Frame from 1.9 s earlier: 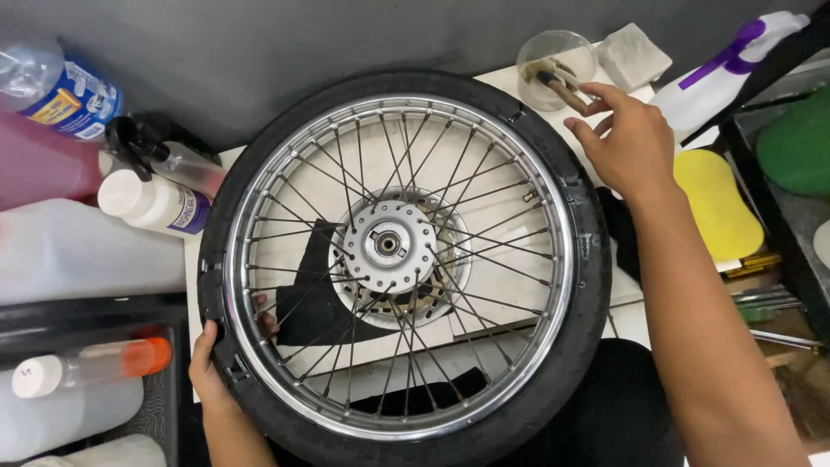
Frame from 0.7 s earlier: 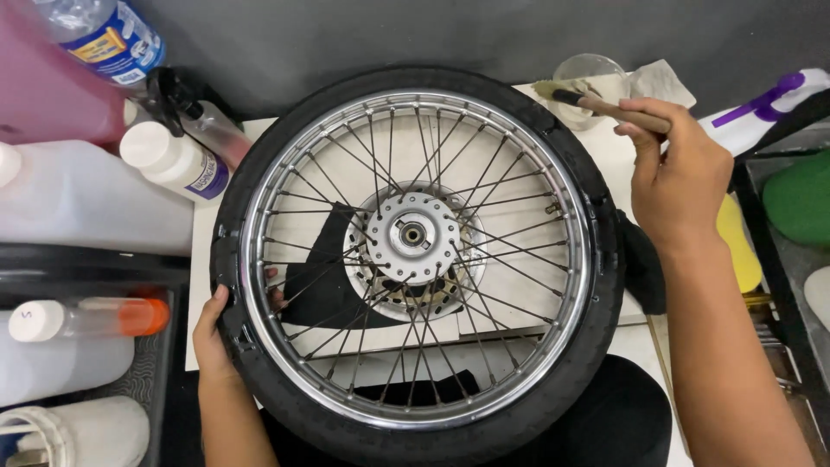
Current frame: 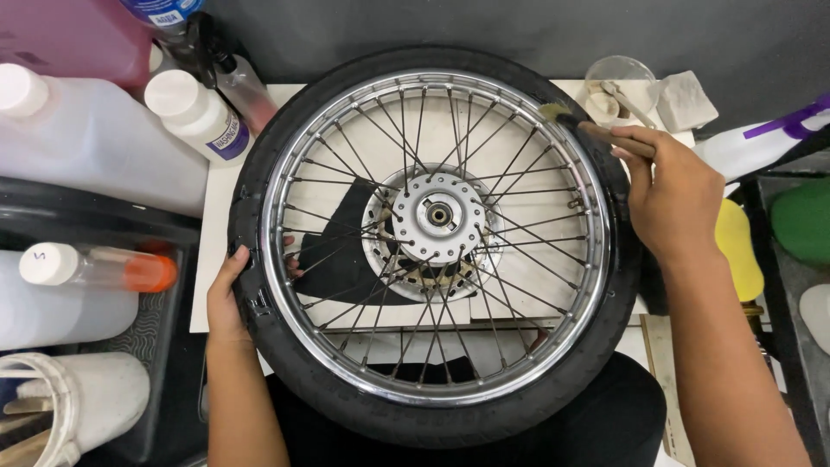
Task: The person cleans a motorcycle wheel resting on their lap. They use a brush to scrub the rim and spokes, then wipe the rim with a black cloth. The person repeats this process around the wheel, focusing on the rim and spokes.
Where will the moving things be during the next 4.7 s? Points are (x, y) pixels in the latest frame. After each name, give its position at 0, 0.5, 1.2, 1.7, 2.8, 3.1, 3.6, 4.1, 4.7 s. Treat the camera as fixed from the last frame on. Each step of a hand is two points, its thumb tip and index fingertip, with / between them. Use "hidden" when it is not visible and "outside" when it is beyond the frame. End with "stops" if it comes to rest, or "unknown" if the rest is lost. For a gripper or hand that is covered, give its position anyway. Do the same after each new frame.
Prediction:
wooden-handled paintbrush: (602, 134) (661, 246) (643, 400) outside (697, 317) (675, 223) (559, 135) (583, 156) (569, 131)
right hand: (627, 148)/(621, 133) (700, 280)/(693, 259) (681, 449)/(674, 421) outside (768, 333)/(748, 321) (714, 253)/(706, 240) (594, 144)/(571, 147) (649, 171)/(596, 169) (592, 140)/(581, 139)

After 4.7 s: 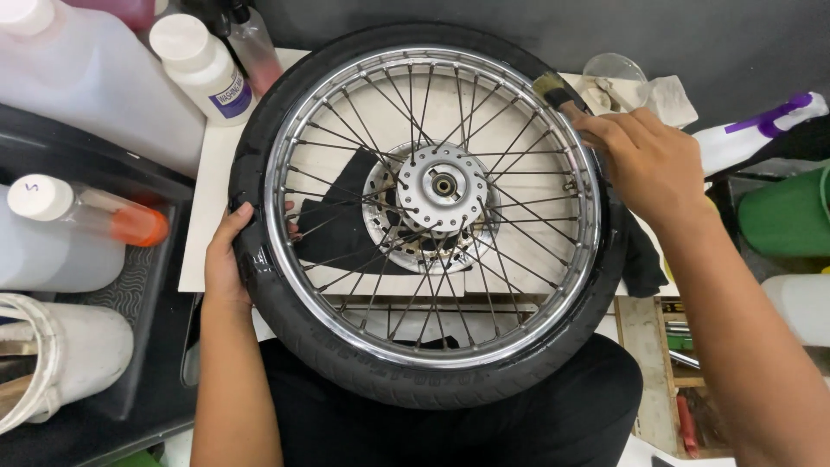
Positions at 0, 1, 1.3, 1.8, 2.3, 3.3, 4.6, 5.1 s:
wooden-handled paintbrush: (576, 115) (614, 197) (602, 153) (601, 181) (608, 234) (603, 213) (579, 314) (617, 285)
right hand: (597, 125)/(587, 123) (654, 217)/(627, 207) (651, 171)/(613, 168) (649, 202)/(602, 177) (641, 269)/(621, 250) (615, 233)/(610, 218) (630, 283)/(610, 286) (661, 252)/(648, 265)

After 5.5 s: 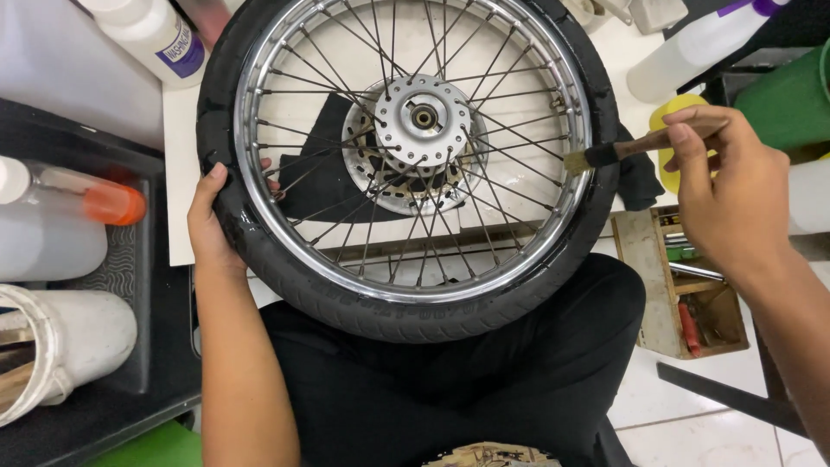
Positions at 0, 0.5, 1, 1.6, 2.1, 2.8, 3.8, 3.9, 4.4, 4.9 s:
wooden-handled paintbrush: (642, 144) (598, 255) (609, 243) outside outside (626, 8) stops
small black wiping cloth: (637, 178) (637, 178) (637, 178) (637, 178) (637, 178) (637, 178) (693, 151) (677, 138) outside (528, 5)
spoked motorcycle wheel: (419, 130) (421, 127) (420, 127) (419, 134) (418, 146) (411, 137) (405, 137) (403, 137) (419, 140) (421, 140)
left hand: (223, 167)/(256, 162) (225, 164)/(268, 162) (224, 167)/(258, 159) (221, 170)/(254, 158) (224, 168)/(256, 157) (222, 169)/(257, 158) (219, 201)/(191, 170) (221, 202)/(190, 171) (243, 208)/(193, 165) (250, 205)/(196, 158)
right hand: (679, 124)/(672, 120) (660, 231)/(645, 229) (667, 217)/(648, 219) (702, 2)/outside (613, 4)/outside (681, 97)/(673, 85) (664, 144)/(681, 130) (642, 124)/(661, 118) outside outside

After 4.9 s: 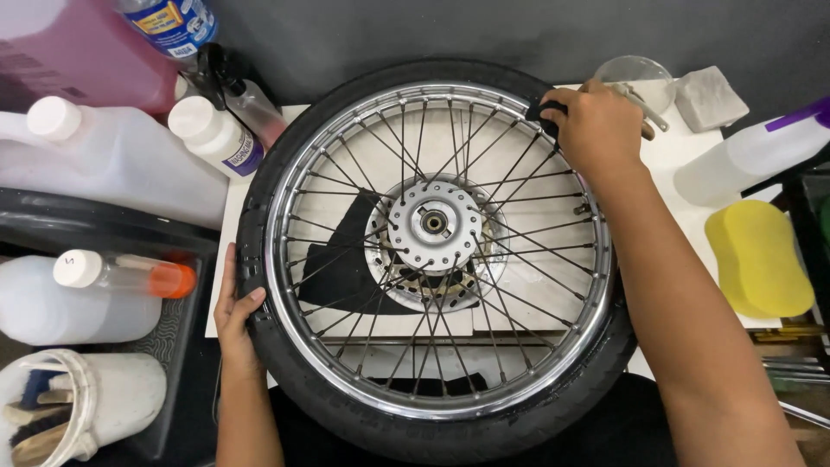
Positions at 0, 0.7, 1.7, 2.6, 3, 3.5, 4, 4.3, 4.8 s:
small black wiping cloth: (545, 115) (551, 97) (597, 163) (541, 113) (529, 109) (554, 123) (523, 100) (540, 111) (557, 122)
right hand: (547, 108)/(547, 104) (544, 91)/(542, 82) (592, 153)/(592, 136) (541, 112)/(539, 99) (531, 107)/(533, 98) (564, 122)/(564, 125) (521, 97)/(525, 87) (542, 108)/(546, 99) (563, 120)/(564, 117)

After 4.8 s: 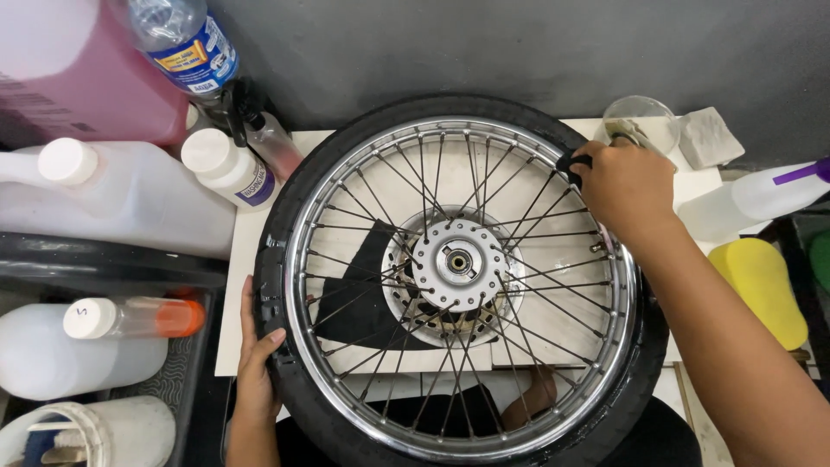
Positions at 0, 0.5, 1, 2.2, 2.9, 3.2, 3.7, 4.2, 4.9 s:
small black wiping cloth: (573, 165) (562, 154) (576, 171) (583, 175) (603, 202) (604, 202) (598, 190) (615, 211) (616, 212)
right hand: (579, 164)/(578, 160) (564, 151)/(564, 143) (579, 170)/(580, 163) (584, 176)/(586, 166) (608, 201)/(607, 194) (610, 202)/(608, 195) (597, 186)/(597, 176) (621, 210)/(616, 210) (620, 212)/(618, 202)

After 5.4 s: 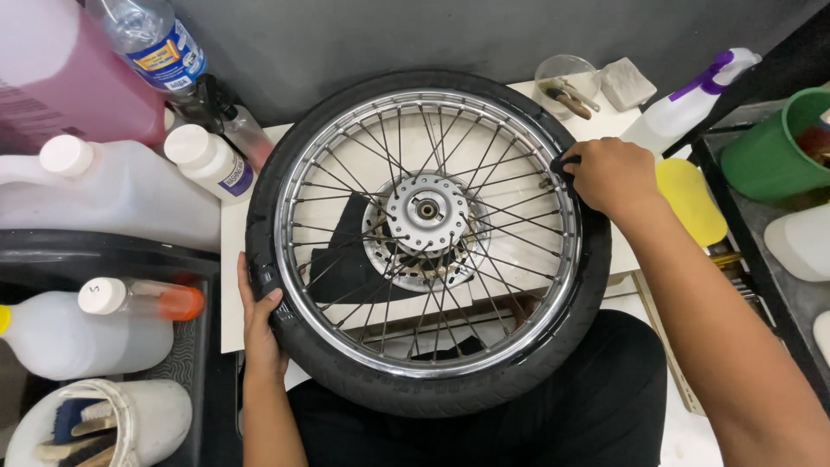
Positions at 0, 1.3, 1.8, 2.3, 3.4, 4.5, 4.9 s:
small black wiping cloth: (564, 166) (572, 176) (577, 170) (576, 188) (587, 225) (585, 221) (584, 242)
right hand: (574, 164)/(572, 159) (580, 176)/(582, 169) (579, 169)/(578, 161) (584, 192)/(584, 184) (596, 232)/(593, 220) (593, 228)/(590, 215) (593, 253)/(591, 242)

